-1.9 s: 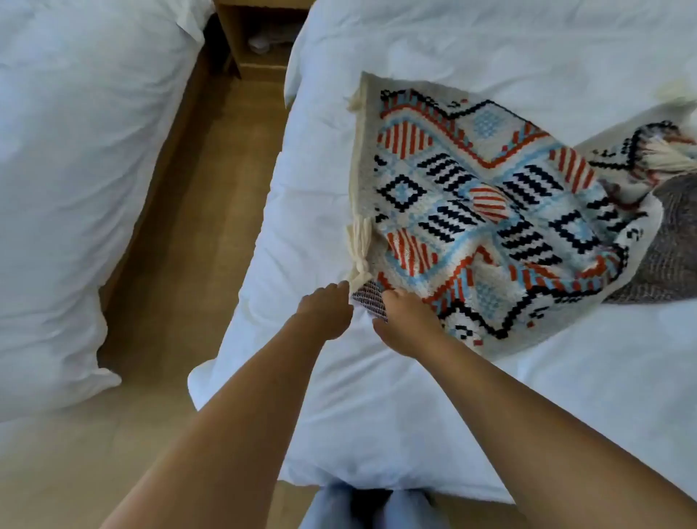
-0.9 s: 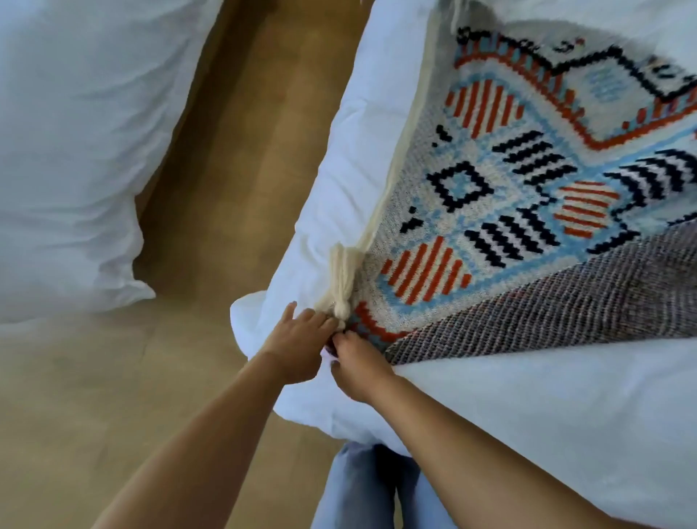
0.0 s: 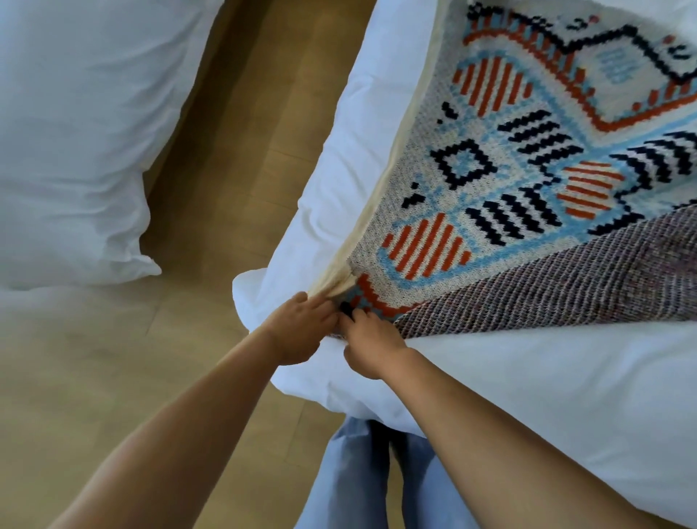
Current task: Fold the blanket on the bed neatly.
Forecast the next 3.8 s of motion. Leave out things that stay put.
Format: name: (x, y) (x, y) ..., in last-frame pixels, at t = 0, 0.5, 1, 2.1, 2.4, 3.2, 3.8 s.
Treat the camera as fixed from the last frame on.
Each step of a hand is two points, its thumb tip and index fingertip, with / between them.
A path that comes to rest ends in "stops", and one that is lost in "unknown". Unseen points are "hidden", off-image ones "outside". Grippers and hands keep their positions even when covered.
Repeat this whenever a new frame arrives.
patterned knit blanket with tassels: (555, 196) (570, 202) (660, 201) outside outside outside outside
left hand: (304, 344)/(319, 331) (363, 315)/(358, 312) (596, 306)/(584, 282) outside outside outside outside
right hand: (350, 339)/(341, 317) (368, 328)/(370, 309) (644, 316)/(646, 302) outside outside outside outside

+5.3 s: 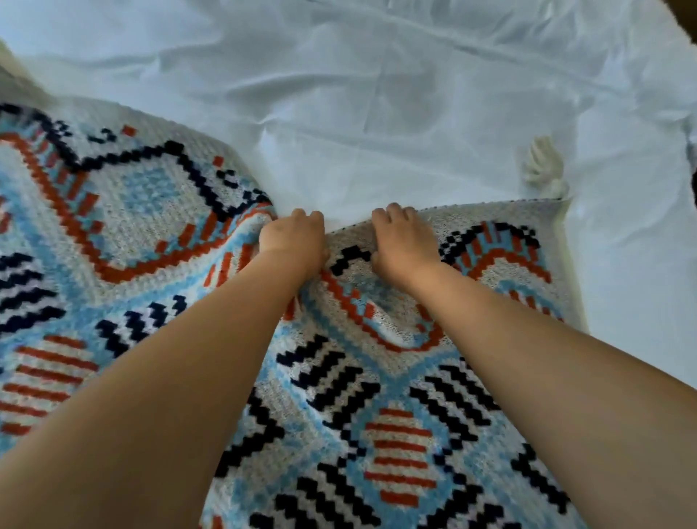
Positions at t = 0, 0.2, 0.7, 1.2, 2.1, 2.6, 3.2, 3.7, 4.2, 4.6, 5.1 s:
patterned knit blanket with tassels: (278, 371) (308, 350) (420, 333) (425, 303) (439, 435) (461, 476) (445, 499) (324, 524) outside outside outside
left hand: (319, 240)/(311, 219) (328, 212)/(328, 203) (448, 193)/(440, 190) (540, 243)/(531, 205) outside/(604, 514) outside outside outside outside outside outside
right hand: (381, 246)/(376, 214) (450, 229)/(446, 204) (554, 222)/(543, 222) (598, 242)/(606, 217) (618, 438)/(630, 442) outside outside outside (136, 523)/(185, 491) outside outside

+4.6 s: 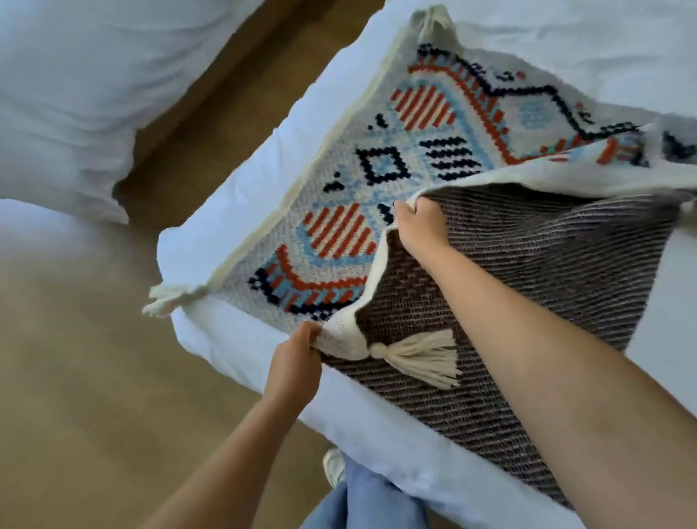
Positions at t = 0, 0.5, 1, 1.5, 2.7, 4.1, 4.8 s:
patterned knit blanket with tassels: (468, 240) (371, 212) (365, 211) (357, 229) (388, 227) (449, 185) (454, 107)
left hand: (301, 346)/(320, 327) (253, 317)/(252, 313) (254, 286)/(254, 288) (241, 292)/(223, 292) (193, 282)/(205, 278) (496, 125)/(553, 120) (452, 52)/(474, 32)
right hand: (401, 199)/(412, 219) (301, 193)/(307, 210) (266, 239)/(274, 260) (253, 258)/(253, 263) (234, 254)/(239, 270) (426, 129)/(428, 137) (395, 60)/(397, 73)

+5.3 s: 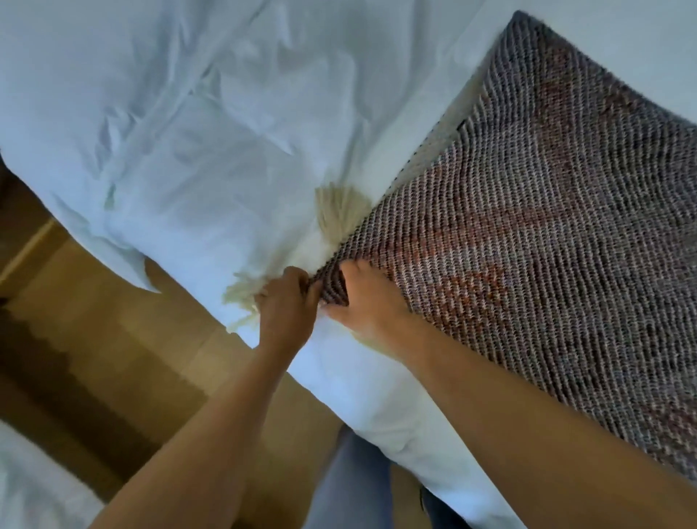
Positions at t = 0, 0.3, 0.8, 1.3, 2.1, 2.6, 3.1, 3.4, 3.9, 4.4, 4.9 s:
patterned knit blanket with tassels: (555, 251) (525, 237) (526, 241) (508, 251) (568, 267) (561, 238) (536, 244) (536, 244) (536, 244) (536, 244) (644, 311)
left hand: (317, 280)/(305, 281) (275, 292)/(273, 310) (329, 261)/(345, 226) (252, 329)/(245, 337) (354, 278)/(329, 245) (470, 162)/(439, 185) (418, 175)/(391, 167) (429, 232)/(402, 197) (434, 303)/(415, 259) (625, 399)/(629, 349) outside
right hand: (321, 302)/(342, 265) (327, 267)/(336, 263) (344, 281)/(347, 278) (320, 336)/(323, 290) (387, 265)/(392, 246) (491, 107)/(468, 84) (465, 114)/(469, 73) (473, 197)/(491, 160) (481, 310)/(510, 281) (671, 424)/outside outside

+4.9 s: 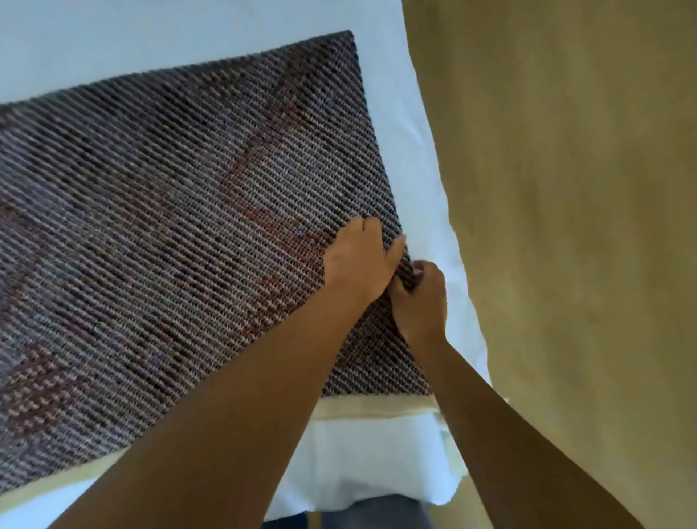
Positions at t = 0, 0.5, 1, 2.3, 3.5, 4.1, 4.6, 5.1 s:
patterned knit blanket with tassels: (196, 251) (186, 248) (83, 276) (9, 311) (33, 297) (61, 281) (71, 264) (71, 264)
left hand: (402, 233)/(372, 224) (359, 222)/(349, 223) (146, 240)/(136, 252) outside outside outside outside outside
right hand: (390, 273)/(406, 267) (367, 276)/(382, 294) (151, 339)/(162, 350) outside outside outside outside (56, 108)/(91, 79)

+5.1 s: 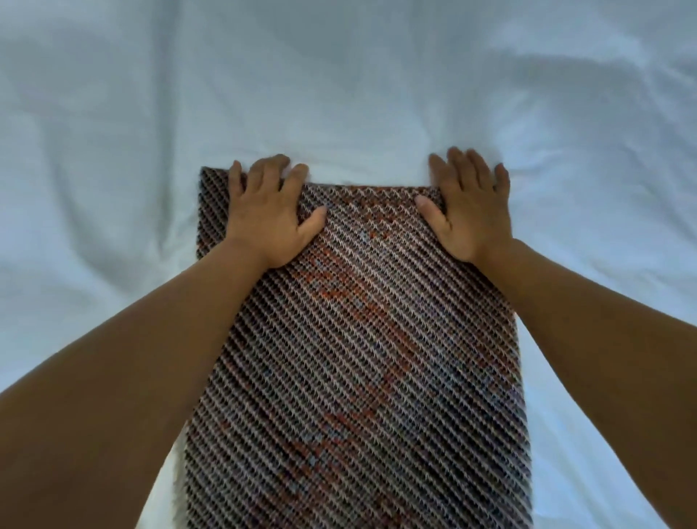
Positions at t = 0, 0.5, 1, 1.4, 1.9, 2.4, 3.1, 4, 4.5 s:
patterned knit blanket with tassels: (359, 360) (359, 381) outside outside outside outside outside outside outside
left hand: (323, 207)/(300, 170) (330, 228)/(285, 177) (249, 415)/(184, 413) outside outside outside (219, 485)/(237, 481) outside/(232, 487) outside
right hand: (418, 197)/(434, 156) (418, 215)/(449, 197) (513, 406)/(548, 373) outside outside outside (483, 445)/(486, 433) outside/(417, 471) outside

